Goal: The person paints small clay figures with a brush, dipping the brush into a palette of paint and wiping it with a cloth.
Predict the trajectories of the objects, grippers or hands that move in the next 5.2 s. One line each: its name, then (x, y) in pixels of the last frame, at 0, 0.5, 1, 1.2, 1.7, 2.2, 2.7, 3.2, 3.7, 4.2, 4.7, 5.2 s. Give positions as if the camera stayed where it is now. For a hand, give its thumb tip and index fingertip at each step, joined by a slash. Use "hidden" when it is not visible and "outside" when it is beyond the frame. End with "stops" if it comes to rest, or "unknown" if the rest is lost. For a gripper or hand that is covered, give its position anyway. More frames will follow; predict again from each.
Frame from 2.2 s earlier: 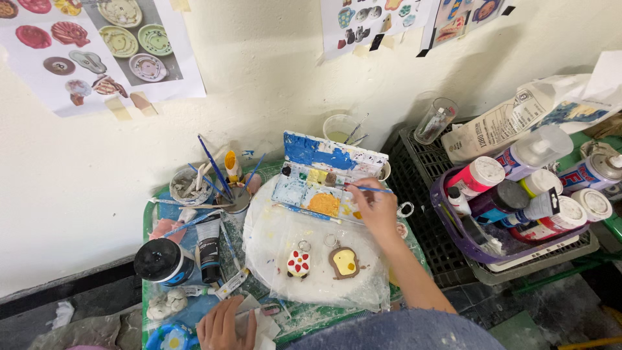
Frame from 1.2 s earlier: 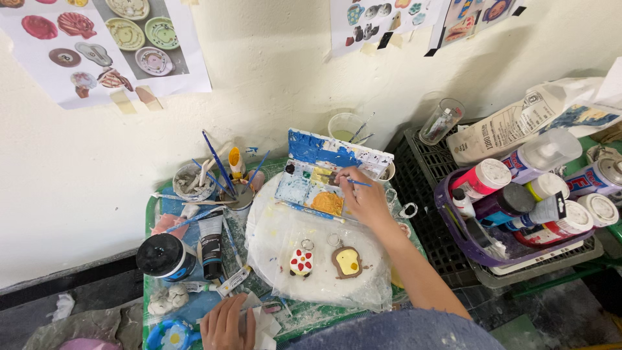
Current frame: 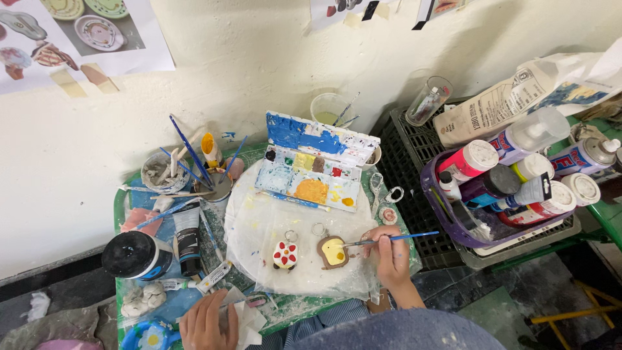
thin blue-handled paintbrush: (391, 239) (388, 236) (392, 233) (395, 231) (389, 232) (387, 229) (389, 230) (402, 267) (392, 278) (393, 278) (402, 235) (335, 176)
right hand: (384, 238)/(375, 239) (381, 235)/(373, 237) (388, 232)/(379, 234) (394, 229)/(384, 231) (385, 233)/(375, 234) (381, 230)/(371, 230) (382, 228)/(373, 230) (387, 260)/(389, 260) (386, 273)/(376, 272) (385, 271)/(377, 271) (382, 230)/(385, 226) (317, 176)/(323, 169)

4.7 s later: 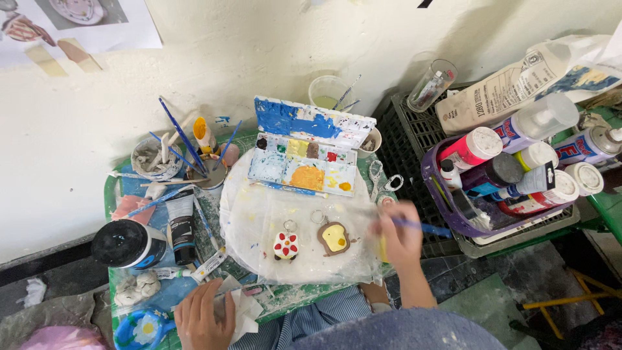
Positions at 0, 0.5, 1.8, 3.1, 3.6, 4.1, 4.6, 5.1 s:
thin blue-handled paintbrush: (403, 223) (335, 161) (388, 251) (326, 300) (329, 303) (342, 297) (343, 299) (346, 299)
left hand: (227, 294)/(217, 281) (227, 297)/(217, 284) (227, 297)/(217, 284) (277, 314)/(265, 286) (286, 327)/(271, 290) (286, 318)/(271, 283) unknown
right hand: (383, 217)/(385, 214) (315, 161)/(322, 154) (378, 246)/(378, 245) (316, 301)/(328, 297) (320, 302)/(331, 297) (333, 295)/(343, 293) (334, 297)/(345, 294) (339, 299)/(350, 296)

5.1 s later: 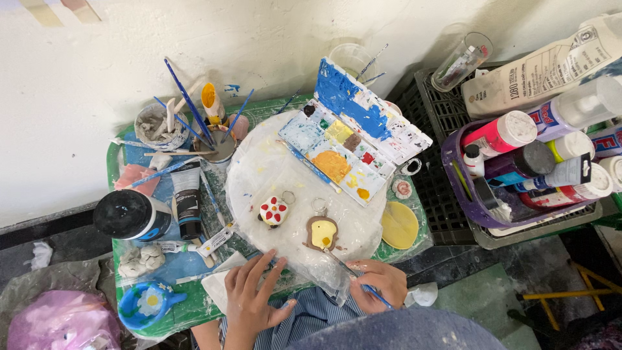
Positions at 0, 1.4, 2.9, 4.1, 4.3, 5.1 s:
thin blue-handled paintbrush: (358, 278) (383, 267) (391, 267) (389, 243) (397, 238) (387, 255)
right hand: (350, 278)/(361, 275) (365, 262)/(372, 260) (378, 260)/(385, 257) (369, 237)/(374, 235) (378, 234)/(381, 234) (361, 247)/(368, 242)

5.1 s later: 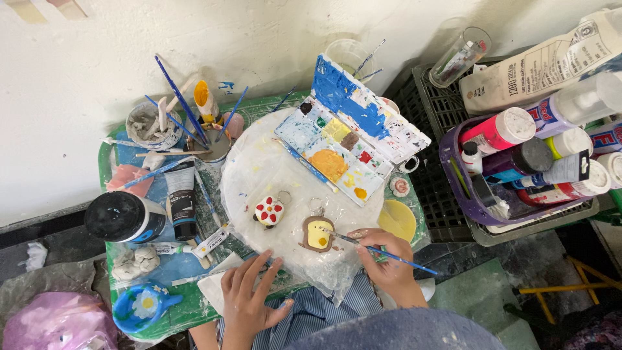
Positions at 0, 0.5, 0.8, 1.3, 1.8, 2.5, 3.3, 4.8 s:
thin blue-handled paintbrush: (384, 254) (383, 250) (387, 248) (389, 251) (385, 250) (390, 251) (392, 244) (470, 243)
white wiping tissue: (220, 282) (220, 282) (220, 282) (220, 282) (220, 282) (220, 282) (220, 282) (237, 295)
left hand: (292, 294)/(277, 260) (293, 295)/(277, 260) (293, 296)/(277, 261) (293, 296)/(277, 261) (293, 296)/(277, 261) (293, 295)/(277, 261) (292, 296)/(279, 263) (250, 301)/(242, 284)
right hand: (358, 246)/(365, 242) (359, 245)/(367, 240) (361, 243)/(368, 238) (361, 243)/(369, 240) (358, 243)/(365, 239) (367, 243)/(375, 241) (367, 238)/(374, 236) (467, 234)/(456, 233)

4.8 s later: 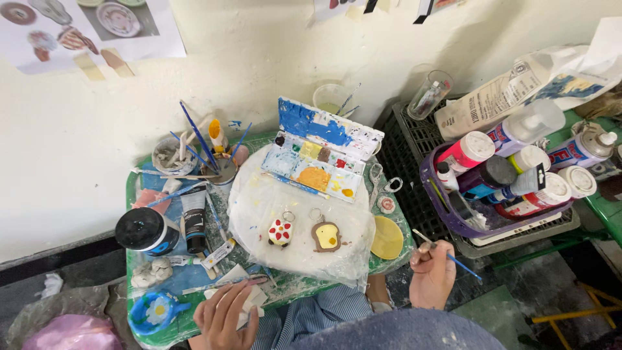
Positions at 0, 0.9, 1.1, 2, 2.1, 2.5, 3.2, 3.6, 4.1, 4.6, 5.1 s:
thin blue-handled paintbrush: (448, 256) (411, 271) (399, 280) (377, 273) (378, 273) (381, 273) (385, 279) (374, 275) (372, 276) (371, 276) (379, 277)
white wiping tissue: (241, 300) (239, 294) (229, 289) stops
left hand: (253, 306)/(246, 288) (256, 291)/(251, 278) (275, 280)/(262, 266) (284, 284)/(265, 255) stops
right hand: (445, 248)/(436, 248) (383, 258)/(386, 258) (370, 262)/(376, 263) (356, 257)/(364, 255) (357, 257)/(365, 255) (359, 257)/(366, 255) (362, 261)/(369, 258) (351, 260)/(361, 256) (347, 258)/(356, 255) (348, 260)/(358, 257) (353, 260)/(361, 257)

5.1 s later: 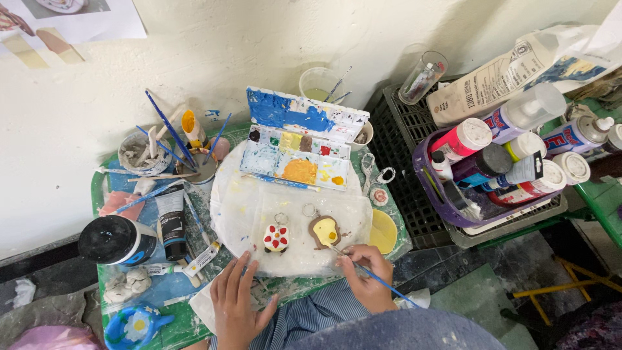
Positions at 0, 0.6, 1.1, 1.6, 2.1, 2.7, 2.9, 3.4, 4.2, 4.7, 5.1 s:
thin blue-handled paintbrush: (374, 276) (379, 276) (385, 274) (402, 260) (407, 251) (408, 253) (413, 250) (410, 243) (405, 250) (406, 247) (400, 247)
white wiping tissue: (211, 305) (211, 305) (211, 305) (211, 305) (211, 305) (238, 298) (239, 297) (234, 297) (222, 312) (227, 302) (228, 298)
left hand: (275, 294)/(252, 263) (278, 296)/(253, 263) (278, 296)/(253, 264) (274, 291)/(248, 261) (248, 286)/(226, 270) (232, 284)/(231, 288) (212, 288)/(234, 287) (221, 281)/(223, 266) (215, 328)/(189, 312) (229, 324)/(210, 308) (223, 312)/(228, 291)
right hand: (345, 259)/(354, 256) (351, 258)/(359, 257) (360, 256)/(368, 256) (377, 244)/(382, 240) (388, 247)/(382, 248) (386, 248)/(381, 248) (391, 244)/(388, 243) (398, 238)/(393, 237) (379, 240)/(379, 236) (387, 240)/(383, 240) (387, 241)/(380, 237)

